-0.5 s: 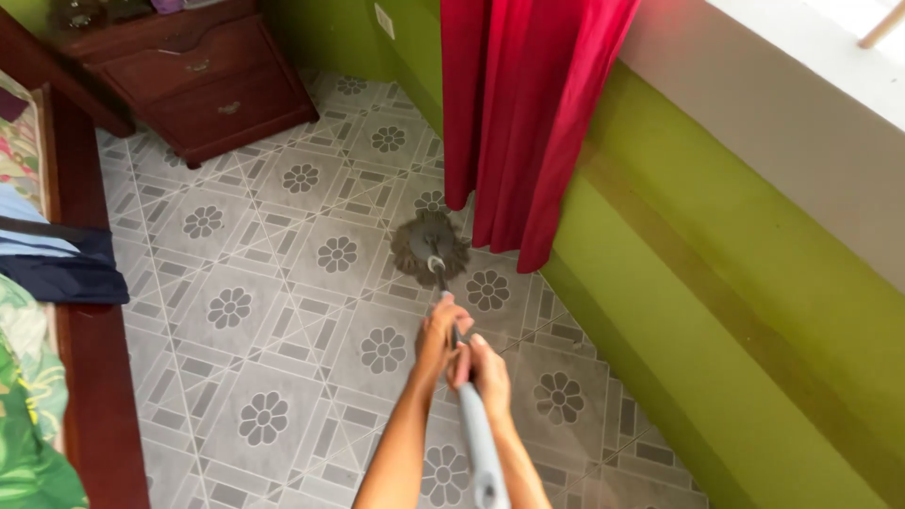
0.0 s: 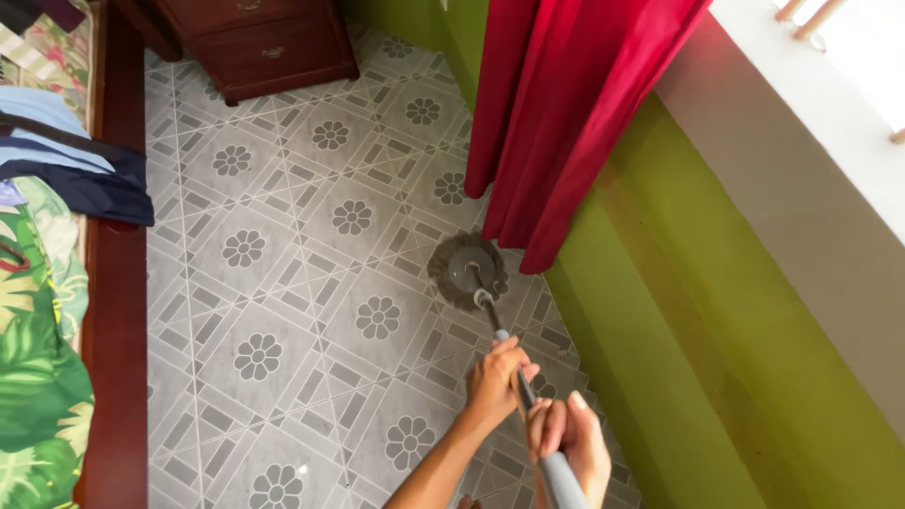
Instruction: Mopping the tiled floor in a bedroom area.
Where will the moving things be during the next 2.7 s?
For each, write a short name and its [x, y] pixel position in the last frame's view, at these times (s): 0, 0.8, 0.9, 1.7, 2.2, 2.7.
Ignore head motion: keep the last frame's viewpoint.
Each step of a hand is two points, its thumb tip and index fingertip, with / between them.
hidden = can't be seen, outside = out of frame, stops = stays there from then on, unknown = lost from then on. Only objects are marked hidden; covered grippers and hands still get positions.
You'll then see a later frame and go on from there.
spin mop with grey handle: [501, 334] [522, 381] [535, 391] [505, 345] [444, 466] [302, 454]
left hand: [538, 366]/[523, 368] [553, 417]/[543, 407] [572, 429]/[560, 418] [515, 372]/[513, 360] [451, 488]/[454, 488] [328, 473]/[328, 471]
right hand: [575, 394]/[552, 444] [603, 500]/outside outside [549, 401]/[521, 440] outside [319, 501]/outside

